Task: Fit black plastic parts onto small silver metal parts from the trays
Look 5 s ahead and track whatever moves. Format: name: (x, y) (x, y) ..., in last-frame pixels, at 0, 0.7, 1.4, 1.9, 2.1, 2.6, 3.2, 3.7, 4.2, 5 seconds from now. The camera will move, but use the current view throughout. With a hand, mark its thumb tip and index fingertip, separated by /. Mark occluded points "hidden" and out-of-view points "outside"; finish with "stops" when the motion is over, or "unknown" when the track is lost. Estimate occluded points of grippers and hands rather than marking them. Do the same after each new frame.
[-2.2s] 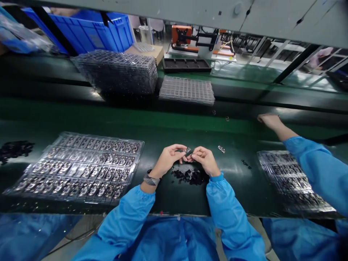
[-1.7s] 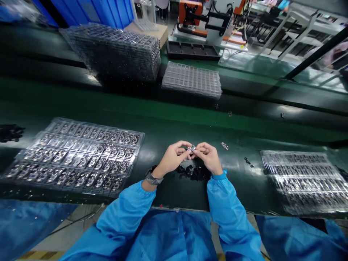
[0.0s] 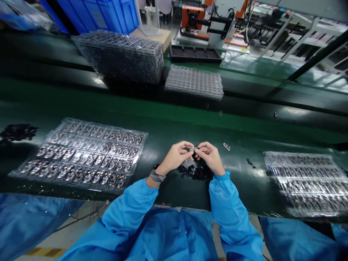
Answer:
small silver metal part: (193, 149) (193, 148) (193, 148) (194, 149) (193, 149) (75, 149) (95, 150) hidden hidden hidden
left hand: (196, 152)/(194, 148) (195, 153)/(193, 145) (195, 153)/(193, 146) (194, 154)/(195, 147) (197, 155)/(195, 148) (87, 159)/(81, 149) (102, 148)/(94, 148) (120, 134)/(118, 133) (181, 115)/(181, 115) (191, 114)/(186, 112)
right hand: (196, 150)/(198, 149) (196, 148)/(195, 151) (196, 148)/(195, 150) (197, 146)/(196, 150) (197, 147)/(195, 151) (193, 150)/(192, 152) (191, 151)/(190, 153) (186, 162)/(183, 163) (176, 162)/(176, 163) (206, 146)/(203, 144)

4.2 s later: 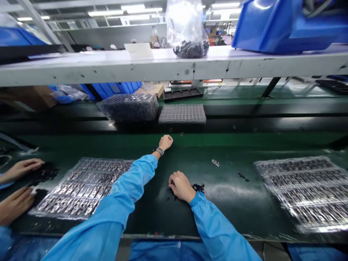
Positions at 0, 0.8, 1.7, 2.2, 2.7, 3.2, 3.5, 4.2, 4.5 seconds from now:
small silver metal part: hidden (177, 138) (181, 164) (182, 166) (183, 166) (183, 167) (183, 167) (183, 168) (171, 164)
left hand: (173, 141)/(173, 141) (178, 139)/(175, 138) (183, 168)/(181, 163) (184, 169)/(183, 165) (184, 170)/(184, 166) (184, 171)/(185, 166) (184, 171)/(184, 165) (185, 172)/(186, 167) (169, 167)/(170, 163)
right hand: (170, 185)/(170, 186) (189, 163)/(189, 163) (185, 167)/(187, 166) (184, 167)/(187, 166) (184, 167)/(188, 165) (184, 168)/(187, 167) (184, 168)/(186, 170) (185, 165)/(186, 170) (186, 164)/(186, 169)

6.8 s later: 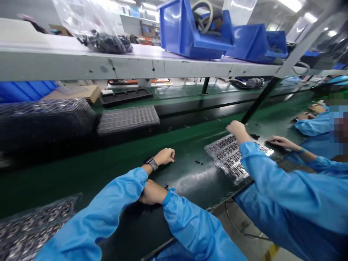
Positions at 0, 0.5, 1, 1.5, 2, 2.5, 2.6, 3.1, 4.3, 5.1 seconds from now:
small silver metal part: hidden (126, 176) (136, 183) (137, 184) (137, 184) (136, 182) (135, 182) (133, 181) outside hidden
left hand: (175, 160)/(172, 158) (126, 177)/(126, 172) (134, 185)/(136, 181) (136, 186)/(138, 183) (136, 187)/(138, 181) (135, 186)/(137, 180) (134, 186)/(136, 180) (132, 186)/(134, 180) outside (4, 227)/(7, 228)
right hand: (135, 197)/(133, 198) (139, 183)/(144, 181) (137, 185)/(142, 183) (137, 184)/(142, 183) (136, 183)/(143, 185) (134, 184)/(139, 186) (134, 184)/(139, 186) (134, 183)/(137, 184) (136, 186)/(141, 188) (140, 206)/(140, 205)

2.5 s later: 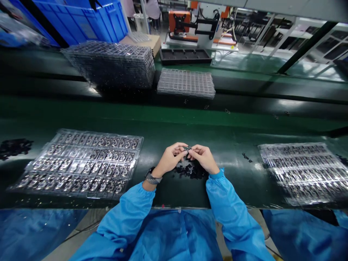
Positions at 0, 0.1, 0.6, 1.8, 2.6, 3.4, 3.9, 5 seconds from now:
small silver metal part: (188, 149) (188, 148) (188, 148) (70, 171) hidden hidden hidden hidden
small silver metal part: hidden hidden hidden hidden hidden hidden (184, 137) (184, 145)
left hand: (188, 152)/(188, 147) (188, 152)/(187, 147) (188, 152)/(187, 146) (81, 167)/(72, 171) (106, 139)/(106, 139) (164, 93)/(161, 93) (185, 141)/(182, 139) (186, 148)/(184, 146)
right hand: (189, 151)/(189, 154) (189, 151)/(189, 153) (191, 150)/(189, 151) (187, 152)/(187, 155) (182, 168)/(183, 167) (183, 160)/(185, 160) (192, 150)/(193, 151) (193, 150)/(194, 149)

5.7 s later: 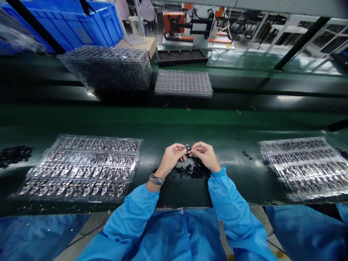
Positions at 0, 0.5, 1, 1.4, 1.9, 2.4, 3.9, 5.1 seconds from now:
small silver metal part: (186, 147) (187, 148) (188, 149) (186, 148) (188, 148) (189, 149) (85, 159) hidden
left hand: (189, 150)/(186, 149) (186, 149)/(186, 147) (187, 149)/(189, 147) (189, 151)/(189, 146) (189, 152)/(190, 146) (189, 152)/(189, 147) (85, 158)/(85, 155) (157, 108)/(153, 105)
right hand: (191, 151)/(193, 150) (192, 150)/(193, 149) (192, 150)/(193, 149) (191, 150)/(192, 149) (192, 151)/(194, 147) (192, 151)/(195, 145) (189, 151)/(189, 153) (190, 164)/(189, 164)

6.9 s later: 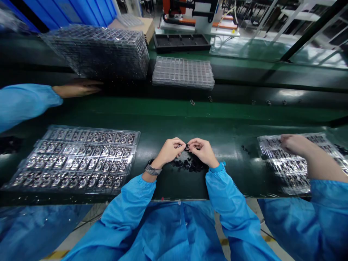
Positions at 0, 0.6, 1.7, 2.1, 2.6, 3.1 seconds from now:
left hand: (187, 147)/(186, 149) (186, 145)/(184, 148) (187, 152)/(186, 154) (186, 147)/(187, 138) (189, 146)/(187, 140) (190, 146)/(188, 141)

